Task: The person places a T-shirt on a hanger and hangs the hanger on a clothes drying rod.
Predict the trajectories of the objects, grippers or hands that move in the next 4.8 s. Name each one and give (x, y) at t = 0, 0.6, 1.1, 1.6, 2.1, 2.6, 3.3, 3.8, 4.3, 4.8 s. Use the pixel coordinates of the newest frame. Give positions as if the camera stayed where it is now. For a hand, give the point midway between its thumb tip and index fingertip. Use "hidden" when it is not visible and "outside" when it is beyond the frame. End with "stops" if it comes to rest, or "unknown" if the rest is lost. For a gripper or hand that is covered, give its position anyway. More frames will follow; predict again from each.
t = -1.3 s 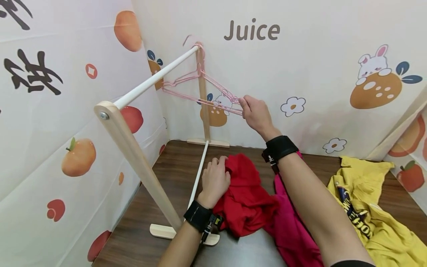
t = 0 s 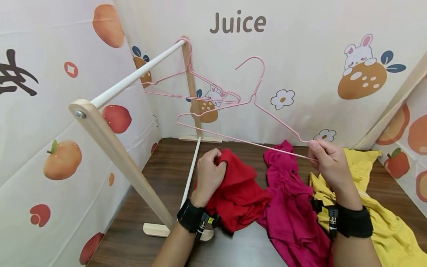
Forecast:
pink wire hanger: (251, 122) (271, 117) (279, 116) (286, 136) (286, 149) (280, 142) (244, 151) (238, 155) (224, 152) (223, 151)
left hand: (221, 163) (227, 171) (225, 167) (212, 151) (207, 149) (207, 146) (228, 150) (229, 149) (217, 144) (213, 145)
right hand: (314, 152) (334, 150) (343, 150) (372, 165) (385, 172) (380, 171) (336, 168) (328, 171) unknown

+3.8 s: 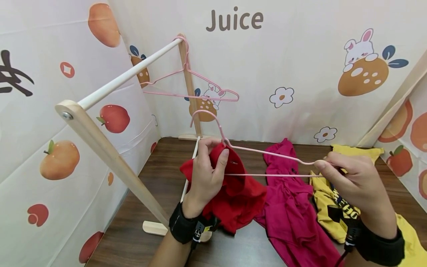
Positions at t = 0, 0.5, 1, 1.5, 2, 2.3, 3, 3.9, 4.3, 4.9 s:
red T-shirt: (235, 190) (232, 189) (228, 189) (234, 186) (252, 189) (265, 193) (266, 198) (265, 201) (258, 202) (255, 203)
pink wire hanger: (230, 156) (219, 152) (217, 151) (219, 150) (224, 151) (228, 159) (235, 172) (246, 178) (230, 166) (232, 167)
left hand: (225, 149) (212, 144) (209, 145) (206, 144) (216, 153) (224, 163) (233, 175) (242, 180) (229, 166) (230, 165)

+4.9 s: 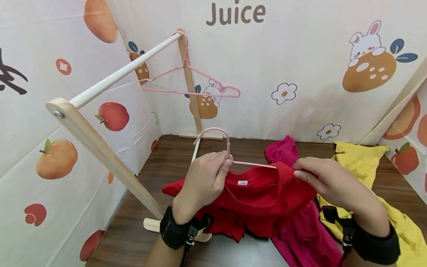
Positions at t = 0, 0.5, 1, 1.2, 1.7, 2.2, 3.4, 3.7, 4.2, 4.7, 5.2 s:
red T-shirt: (257, 203) (254, 202) (266, 191) (273, 184) (268, 193) (268, 186) (187, 164) (177, 183) (170, 188) stops
pink wire hanger: (234, 166) (237, 164) (282, 141) (315, 128) (278, 138) (261, 129) (146, 104) (133, 131) (131, 139) stops
left hand: (231, 165) (231, 160) (207, 154) (194, 152) (214, 153) (198, 143) (210, 179) (206, 180) (205, 178) (214, 182) (213, 185)
right hand: (298, 179) (297, 176) (344, 158) (367, 156) (338, 160) (363, 171) (264, 141) (240, 155) (239, 149) (238, 101) (233, 89)

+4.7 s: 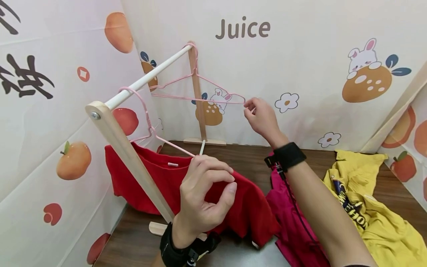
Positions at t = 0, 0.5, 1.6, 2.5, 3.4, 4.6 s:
magenta T-shirt: (291, 219) (291, 219) (291, 219) (291, 219) (291, 219) (318, 220)
pink wire hanger: (197, 87) (196, 89) (194, 89) (222, 107) (301, 118) (319, 113)
left hand: (231, 182) (230, 184) (237, 185) (251, 190) (325, 226) (297, 204)
right hand: (245, 109) (239, 97) (232, 94) (267, 124) (338, 160) (354, 157)

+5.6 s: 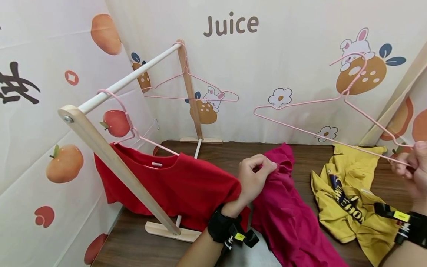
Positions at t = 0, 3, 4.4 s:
magenta T-shirt: (286, 208) (279, 209) (276, 210)
pink wire hanger: (337, 117) (268, 168) (262, 170)
left hand: (274, 171) (252, 170) (252, 153)
right hand: (421, 158) (360, 153) (269, 192)

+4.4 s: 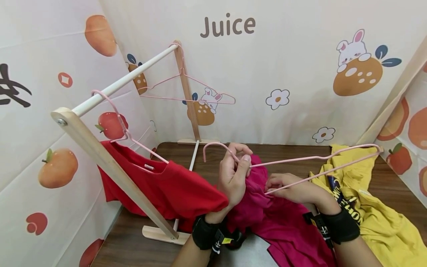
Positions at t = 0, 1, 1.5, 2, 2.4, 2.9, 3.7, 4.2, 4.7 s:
magenta T-shirt: (275, 214) (281, 202) (286, 203) (285, 209) (283, 208) (283, 207) (296, 194) (299, 189) (302, 184)
pink wire hanger: (260, 172) (257, 168) (260, 173) (266, 175) (261, 173) (258, 173) (279, 150) (296, 139) (304, 135)
left hand: (250, 155) (248, 159) (254, 164) (262, 169) (259, 166) (254, 162) (247, 154) (238, 152) (228, 144)
right hand: (268, 194) (333, 154) (349, 154) (308, 164) (301, 163) (312, 174) (358, 161) (380, 154) (391, 152)

